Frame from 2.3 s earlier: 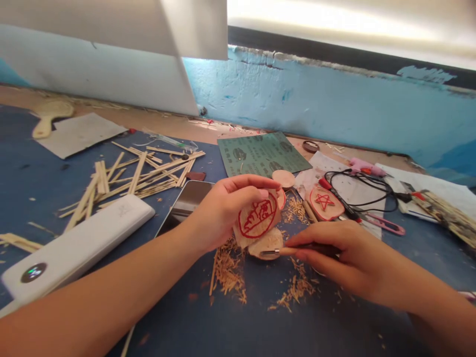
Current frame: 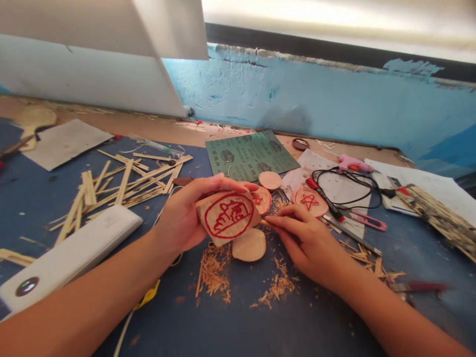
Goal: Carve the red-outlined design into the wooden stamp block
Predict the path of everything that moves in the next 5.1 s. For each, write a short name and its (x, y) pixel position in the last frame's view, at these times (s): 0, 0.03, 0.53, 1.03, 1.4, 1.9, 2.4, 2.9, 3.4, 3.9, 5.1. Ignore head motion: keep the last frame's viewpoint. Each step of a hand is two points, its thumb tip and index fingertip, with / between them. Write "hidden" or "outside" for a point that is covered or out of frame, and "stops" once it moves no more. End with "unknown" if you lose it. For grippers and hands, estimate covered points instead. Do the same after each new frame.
wooden stamp block with red oval design: (228, 216) (230, 217) (244, 234) (243, 233) (244, 234) (249, 229) (252, 242) (245, 240) (259, 234) (254, 231) (256, 224)
wooden-handled carving chisel: (270, 224) (271, 225) (277, 229) (295, 221) (291, 232) (294, 233) (293, 249) (267, 249) hidden hidden hidden
left hand: (226, 176)/(246, 192) (227, 177)/(248, 194) (258, 213)/(270, 199) (258, 213)/(269, 205) (261, 220)/(273, 211) (272, 216)/(280, 210) (276, 226)/(291, 223) (277, 225)/(296, 216) (275, 217)/(294, 214) (276, 221)/(295, 219) (269, 212)/(287, 210)
right hand: (278, 231)/(262, 222) (277, 231)/(262, 223) (276, 234)/(262, 226) (289, 226)/(300, 202) (284, 237)/(279, 214) (295, 223)/(294, 207) (271, 247)/(268, 244) (253, 257)/(255, 252) (243, 283)/(246, 283) (244, 267)/(256, 269) (247, 264)/(247, 278)

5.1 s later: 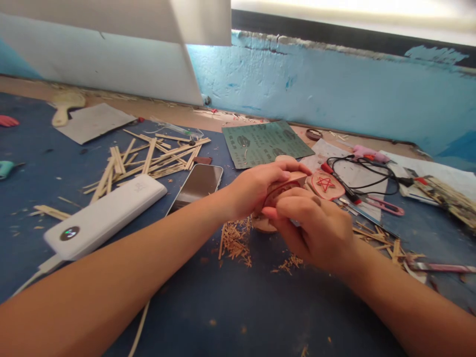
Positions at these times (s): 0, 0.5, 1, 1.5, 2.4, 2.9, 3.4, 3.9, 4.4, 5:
wooden stamp block with red oval design: (279, 191) (277, 196) (276, 202) (275, 198) (268, 211) (267, 207) (264, 208) (268, 204) (276, 208) (273, 214)
wooden-handled carving chisel: hidden hidden hidden hidden (269, 208) (273, 200) (268, 196) (266, 182) stops
right hand: (275, 219)/(276, 229) (297, 207)/(289, 175) (287, 218)/(283, 207) (299, 214)/(284, 224) (274, 125)/(275, 171) (271, 138)/(270, 164) (262, 154)/(267, 153) (250, 207)/(273, 121) (269, 235)/(283, 154) (261, 237)/(264, 198)

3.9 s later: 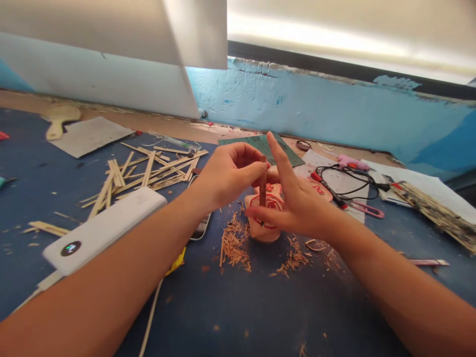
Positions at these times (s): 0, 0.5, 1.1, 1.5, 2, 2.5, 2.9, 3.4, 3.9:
wooden stamp block with red oval design: (265, 212) (272, 216) (269, 221) (268, 226) stops
wooden-handled carving chisel: (263, 192) (261, 192) (263, 190) (265, 193) (261, 212) (262, 219) (261, 221) (257, 216) (260, 230)
left hand: (268, 169)/(265, 166) (270, 172)/(267, 165) (284, 173)/(272, 168) (285, 175)/(275, 171) (277, 178)/(268, 172) (276, 178)/(266, 172) (275, 178)/(267, 171) (269, 175)/(261, 169) (275, 181)/(269, 173)
right hand: (249, 215)/(267, 140) (266, 240)/(277, 168) (259, 243)/(260, 206) (257, 250)/(261, 213) (257, 251)/(257, 214) (258, 251)/(255, 210) (259, 253)/(255, 213) (258, 251)/(254, 207) (258, 249)/(255, 212)

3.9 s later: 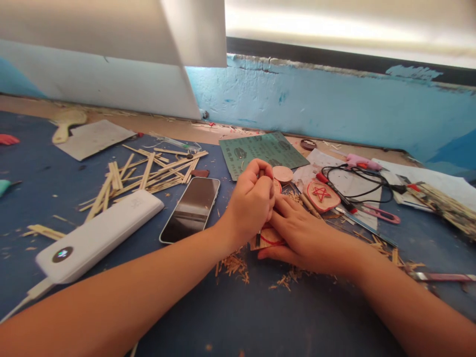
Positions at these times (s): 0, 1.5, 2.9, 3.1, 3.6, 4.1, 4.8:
wooden-handled carving chisel: (258, 238) (256, 241) (252, 219) (253, 223) (251, 224) (250, 219) (253, 224)
left hand: (276, 184)/(269, 175) (274, 186)/(266, 179) (258, 170)/(247, 165) (261, 173)/(252, 168) (260, 173)/(251, 167) (255, 170)/(246, 165) (261, 173)/(252, 168)
right hand: (257, 258)/(255, 216) (256, 259)/(254, 220) (256, 257)/(251, 204) (256, 258)/(251, 209) (256, 259)/(253, 206) (256, 258)/(254, 202) (256, 257)/(253, 206)

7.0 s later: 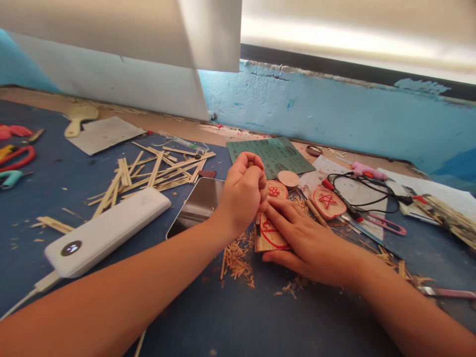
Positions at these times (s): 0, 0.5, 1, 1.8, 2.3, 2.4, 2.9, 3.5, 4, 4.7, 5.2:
wooden-handled carving chisel: (258, 223) (262, 241) (258, 223) (258, 230) (258, 232) (258, 228) (257, 225) (258, 227) (257, 224) (256, 220) (278, 186)
left hand: (266, 175)/(258, 167) (279, 187)/(277, 181) (269, 176)/(262, 168) (270, 177)/(265, 169) (267, 180)/(261, 173) (266, 177)/(258, 171) (265, 175)/(257, 168) (266, 178)/(260, 172) (265, 178)/(258, 171) (266, 183)/(258, 176) (296, 178)/(288, 178)
right hand: (263, 258)/(260, 205) (261, 263)/(257, 217) (261, 261)/(258, 209) (262, 261)/(257, 209) (262, 261)/(258, 212) (262, 259)/(258, 209) (262, 260)/(258, 208) (262, 261)/(257, 210) (262, 262)/(258, 209) (262, 262)/(258, 209) (280, 220)/(273, 203)

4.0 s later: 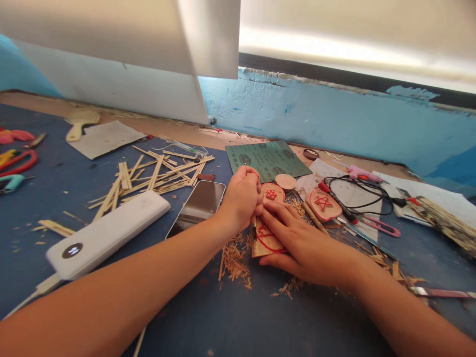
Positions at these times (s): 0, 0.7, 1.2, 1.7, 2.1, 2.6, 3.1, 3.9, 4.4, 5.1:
wooden stamp block with red oval design: (269, 238) (269, 237) (272, 236) (275, 230) (277, 213) (277, 218) (279, 219) (284, 216) (282, 218) (280, 221)
wooden-handled carving chisel: (254, 226) (253, 222) (273, 189) (297, 203) (307, 217) (308, 239) (305, 244) (301, 248) (293, 250) (304, 257)
left hand: (262, 181)/(255, 174) (263, 185)/(255, 179) (290, 182)/(283, 181) (286, 245)/(274, 224) (285, 209)/(277, 197) (290, 198)/(299, 190) (288, 206)/(306, 194) (289, 208)/(309, 198) unknown
right hand: (259, 263)/(255, 212) (259, 263)/(255, 211) (275, 222)/(269, 206) (284, 209)/(287, 206) (291, 223)/(308, 201) (287, 253)/(305, 262) (278, 250)/(282, 256) (272, 252)/(280, 257) (268, 252)/(274, 259) (274, 256)/(281, 267)

